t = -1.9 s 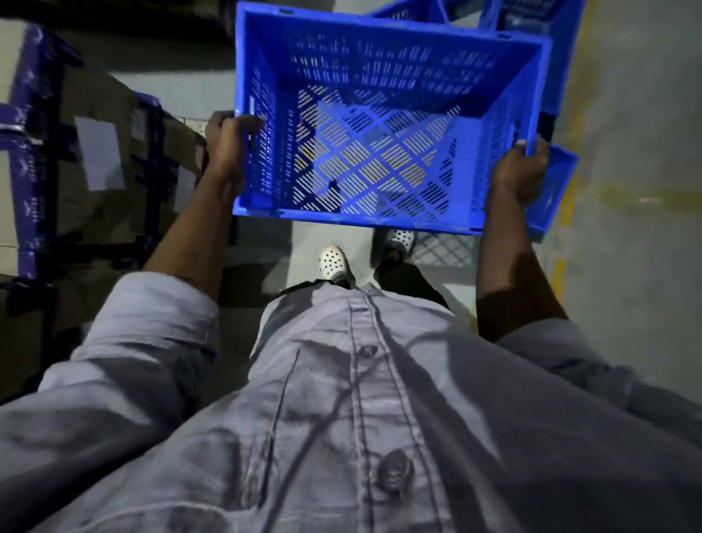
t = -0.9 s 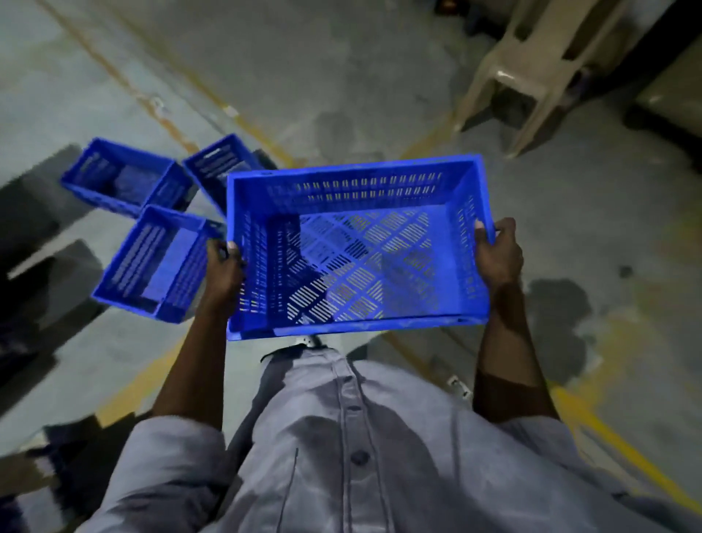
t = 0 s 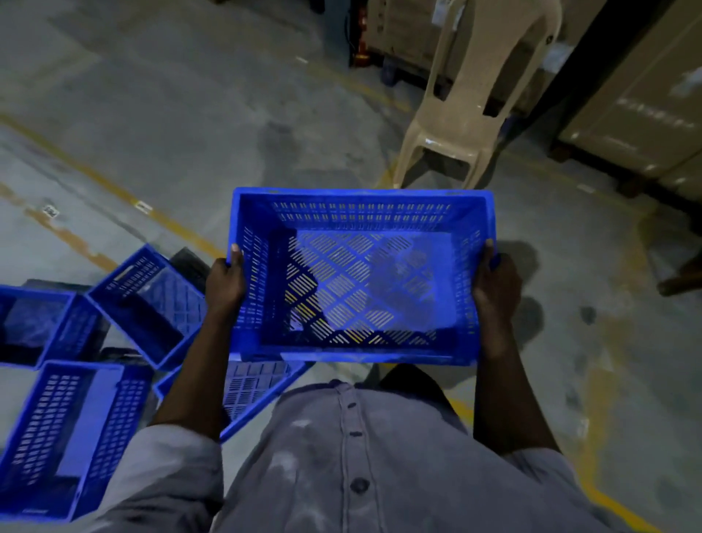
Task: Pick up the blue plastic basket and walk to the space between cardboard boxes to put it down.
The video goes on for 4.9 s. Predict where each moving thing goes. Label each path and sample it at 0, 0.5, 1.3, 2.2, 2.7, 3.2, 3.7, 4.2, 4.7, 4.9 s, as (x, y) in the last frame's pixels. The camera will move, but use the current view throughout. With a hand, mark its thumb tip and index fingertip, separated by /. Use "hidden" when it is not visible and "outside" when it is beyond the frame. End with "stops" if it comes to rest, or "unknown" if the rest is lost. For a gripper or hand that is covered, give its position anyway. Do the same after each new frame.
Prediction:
blue plastic basket: (360, 276) (319, 172) (176, 52) outside outside outside outside outside outside outside
left hand: (231, 238)/(239, 278) (227, 163)/(208, 161) (76, 63)/(56, 60) outside outside outside outside outside outside outside
right hand: (491, 238)/(484, 265) (407, 125)/(412, 120) (238, 3)/outside outside outside outside outside outside outside outside

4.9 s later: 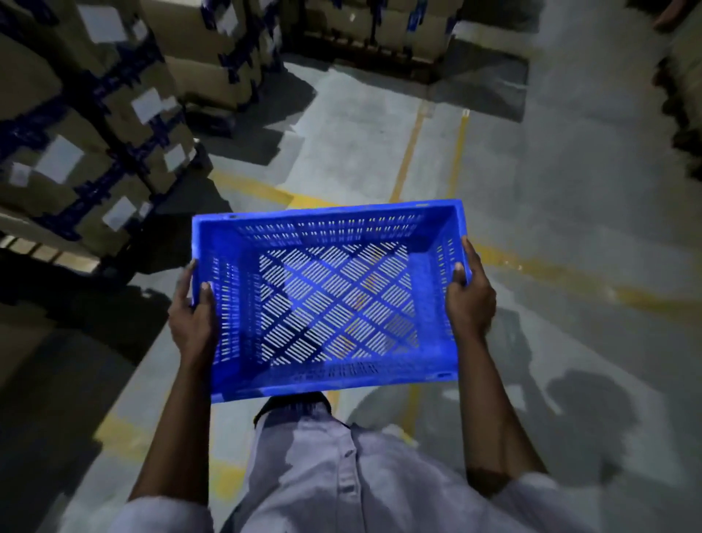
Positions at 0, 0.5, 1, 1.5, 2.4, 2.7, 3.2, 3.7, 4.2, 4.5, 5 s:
blue plastic basket: (331, 301) (329, 151) (347, 91) (325, 42) (301, 27) (297, 81) (304, 132) (305, 143) (305, 145) (306, 146) (299, 145)
left hand: (202, 279)/(189, 260) (239, 126)/(231, 115) (273, 81)/(264, 72) (256, 48)/(244, 46) (260, 57)/(250, 62) (269, 114)/(262, 117) (285, 162)/(275, 160) (287, 173)/(278, 170) (289, 173)/(279, 172) (288, 173)/(279, 174) (312, 114)/(305, 126)
right hand: (460, 263)/(471, 235) (426, 134)/(435, 116) (418, 72)/(423, 56) (375, 12)/outside outside (308, 52)/(303, 46) (312, 107)/(307, 102) (312, 118)/(306, 114) (311, 121)/(306, 116) (311, 125)/(305, 117) (321, 96)/(316, 98)

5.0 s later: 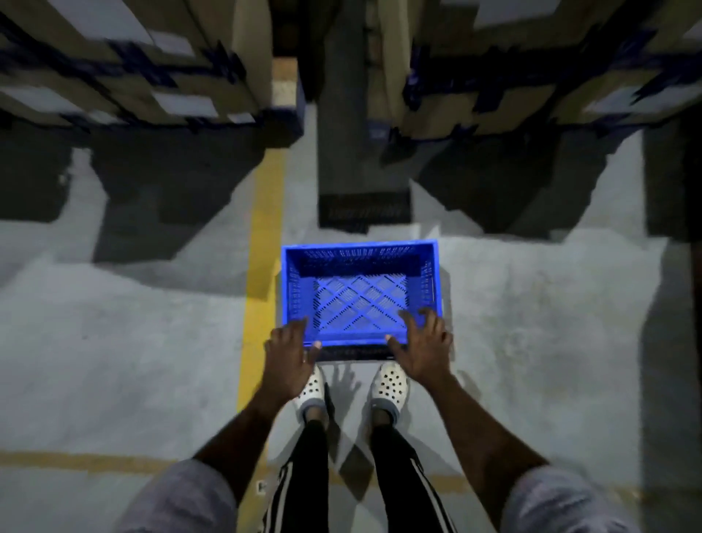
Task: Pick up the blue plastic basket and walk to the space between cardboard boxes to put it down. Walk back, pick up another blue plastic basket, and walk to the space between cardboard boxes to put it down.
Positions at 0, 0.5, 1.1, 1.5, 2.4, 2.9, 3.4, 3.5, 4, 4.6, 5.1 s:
left hand: (316, 336)/(303, 320) (321, 480)/(302, 426) outside outside outside outside outside outside outside outside outside
right hand: (390, 334)/(403, 314) (336, 448)/(344, 398) outside/(55, 497) outside outside outside outside outside outside outside outside

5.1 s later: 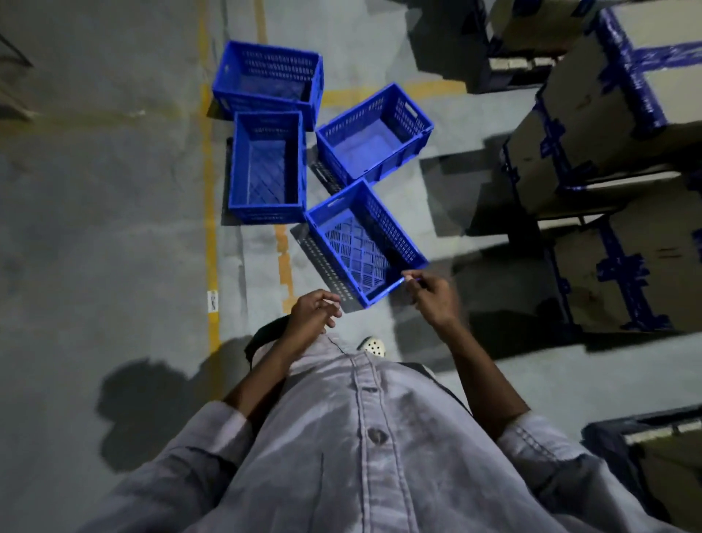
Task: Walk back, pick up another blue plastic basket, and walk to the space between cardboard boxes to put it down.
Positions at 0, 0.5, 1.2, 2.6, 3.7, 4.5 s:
blue plastic basket: (365, 242) (365, 242) (367, 247) (370, 223) (371, 331) outside
left hand: (331, 306)/(338, 299) (316, 212)/(324, 212) (343, 219)/(338, 215) (343, 157)/(352, 124) (441, 223)/(481, 218) outside
right hand: (410, 276)/(405, 275) (397, 252)/(394, 251) (383, 273)/(395, 274) (453, 270)/(473, 275) (328, 497)/(345, 532) outside

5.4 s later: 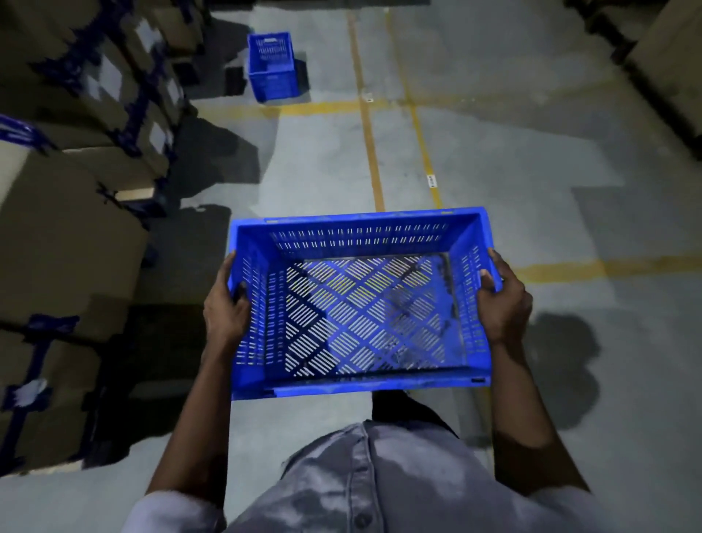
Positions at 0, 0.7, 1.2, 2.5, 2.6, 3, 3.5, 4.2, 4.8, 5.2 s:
blue plastic basket: (361, 306) (340, 119) (312, 55) outside outside outside outside outside outside (266, 31)
left hand: (241, 288)/(232, 249) (255, 105)/(248, 80) (238, 46)/(232, 25) outside outside outside outside outside (259, 20)/(245, 19) (270, 54)/(254, 55)
right hand: (485, 273)/(494, 249) (426, 96)/(434, 80) (387, 33)/(394, 19) outside outside outside outside outside outside (260, 12)/(253, 10)

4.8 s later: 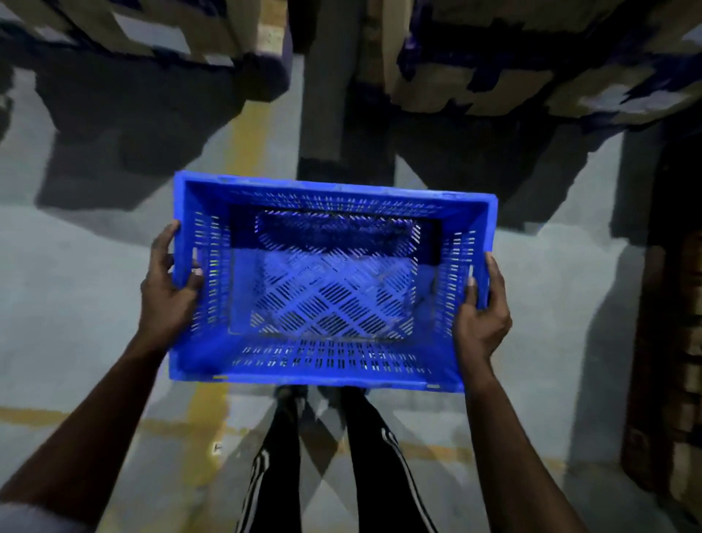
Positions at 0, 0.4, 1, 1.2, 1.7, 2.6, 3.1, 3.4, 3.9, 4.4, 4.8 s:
blue plastic basket: (331, 281) (334, 277) (334, 267) (330, 265) (327, 261) (325, 265) (328, 275) (326, 269) (326, 268) (324, 271) (327, 274)
left hand: (199, 270)/(177, 226) (236, 277)/(226, 235) (243, 265)/(234, 223) (236, 261)/(228, 219) (235, 271)/(222, 226) (229, 274)/(223, 227) (231, 283)/(224, 239) (232, 270)/(225, 223) (235, 271)/(223, 226) (236, 277)/(222, 228) (241, 276)/(218, 233)
right hand: (474, 278)/(490, 255) (434, 269)/(444, 251) (432, 260)/(442, 242) (431, 261)/(442, 244) (427, 249)/(434, 225) (424, 262)/(433, 235) (425, 271)/(436, 242) (425, 267)/(438, 245) (423, 262)/(438, 242) (425, 269)/(439, 247) (420, 271)/(436, 246)

